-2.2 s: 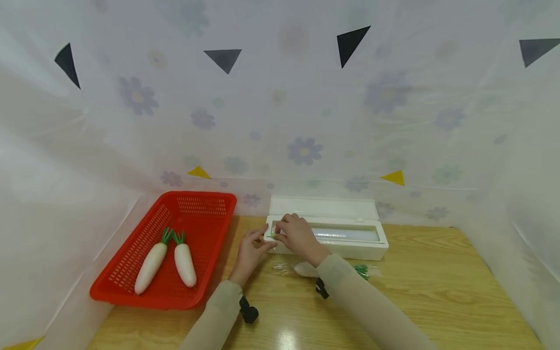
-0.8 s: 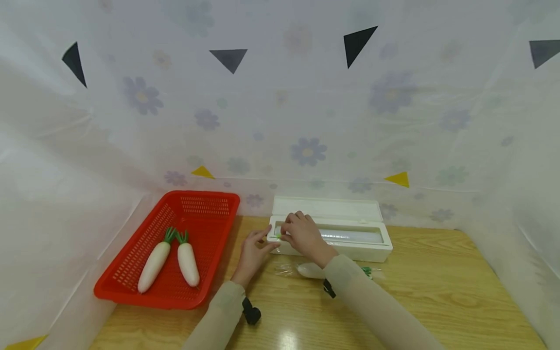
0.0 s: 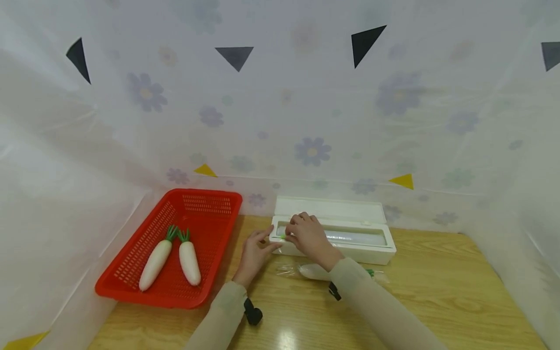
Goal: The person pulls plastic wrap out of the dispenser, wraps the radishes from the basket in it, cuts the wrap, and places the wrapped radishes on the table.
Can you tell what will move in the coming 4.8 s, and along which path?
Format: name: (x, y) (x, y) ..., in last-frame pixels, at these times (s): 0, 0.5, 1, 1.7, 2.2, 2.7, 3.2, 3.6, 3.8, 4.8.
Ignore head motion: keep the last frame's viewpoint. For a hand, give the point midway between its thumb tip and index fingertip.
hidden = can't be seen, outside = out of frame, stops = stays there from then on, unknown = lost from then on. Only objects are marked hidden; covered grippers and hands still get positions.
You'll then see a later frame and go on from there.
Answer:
green sliding cutter: (285, 238) (309, 238) (326, 241) (359, 243) (366, 245) (381, 246) (384, 246) (384, 246) (384, 246) (388, 246)
right hand: (289, 238) (312, 239) (332, 242) (364, 245) (371, 246) (386, 248) (388, 248) (390, 247) (390, 248) (395, 249)

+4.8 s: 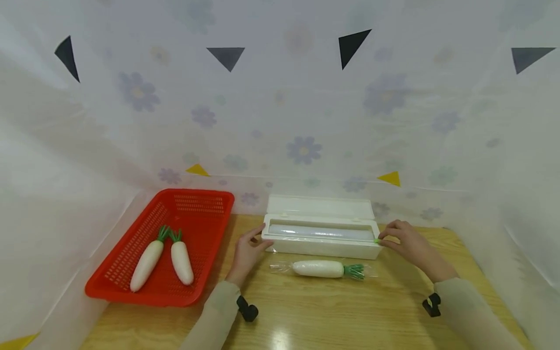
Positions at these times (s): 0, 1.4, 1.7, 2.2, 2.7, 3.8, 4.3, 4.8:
white radish in plastic wrap: (325, 269) (323, 269) (323, 269) (322, 270) (323, 272) (323, 298) stops
left hand: (272, 234) (311, 269) (311, 270) (308, 268) (307, 269) (309, 295) (307, 298) (304, 296)
right hand: (383, 244) (342, 271) (340, 272) (337, 274) (336, 275) (334, 297) stops

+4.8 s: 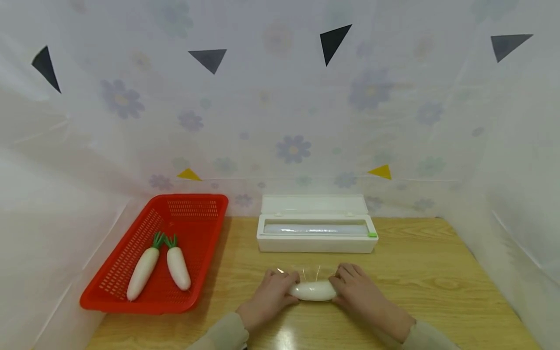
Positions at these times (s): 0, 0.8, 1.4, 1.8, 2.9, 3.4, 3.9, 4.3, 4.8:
white radish in plastic wrap: (318, 291) (318, 282) (316, 272) (315, 270) (316, 281) (315, 276) (317, 271) (317, 277) (318, 279)
left hand: (302, 293) (300, 278) (298, 274) (296, 272) (300, 282) (297, 278) (295, 277) stops
right hand: (333, 291) (332, 287) (330, 274) (331, 271) (333, 282) (332, 277) (331, 271) (333, 275) (332, 278)

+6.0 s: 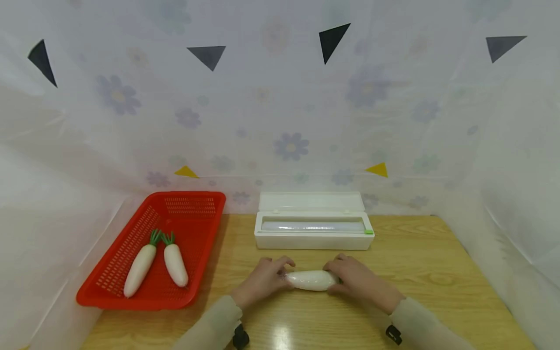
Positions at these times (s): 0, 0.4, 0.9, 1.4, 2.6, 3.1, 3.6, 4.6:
left hand: (298, 277) (296, 282) (295, 275) (294, 273) (292, 279) (285, 277) (283, 278) (290, 269)

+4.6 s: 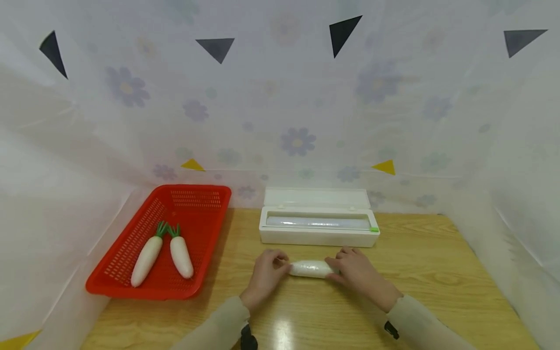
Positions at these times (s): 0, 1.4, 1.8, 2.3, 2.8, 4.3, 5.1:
white radish in plastic wrap: (316, 269) (318, 271) (313, 269) (311, 270) (312, 268) (312, 272) (315, 281)
left hand: (294, 264) (305, 272) (295, 271) (293, 270) (294, 269) (295, 276) (305, 290)
right hand: (329, 269) (332, 268) (351, 269) (352, 271) (350, 265) (348, 270) (344, 261)

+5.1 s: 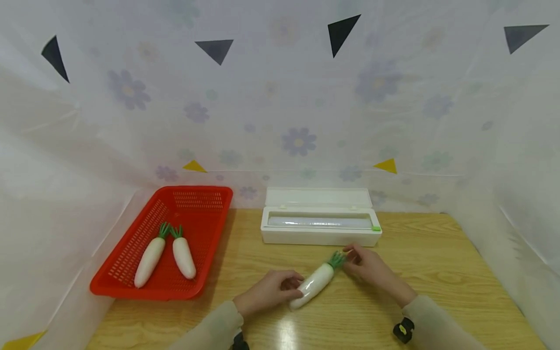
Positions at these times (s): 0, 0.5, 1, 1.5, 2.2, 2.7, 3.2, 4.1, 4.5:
white radish in plastic wrap: (317, 281) (317, 291) (321, 293) (349, 296) (405, 294) (442, 263) (453, 243) (450, 245) (447, 245)
left hand: (307, 289) (315, 307) (322, 309) (312, 301) (280, 275) (273, 269) (271, 268) (271, 269) (274, 261)
right hand: (346, 260) (330, 282) (324, 286) (350, 287) (404, 283) (444, 253) (456, 239) (454, 236) (438, 230)

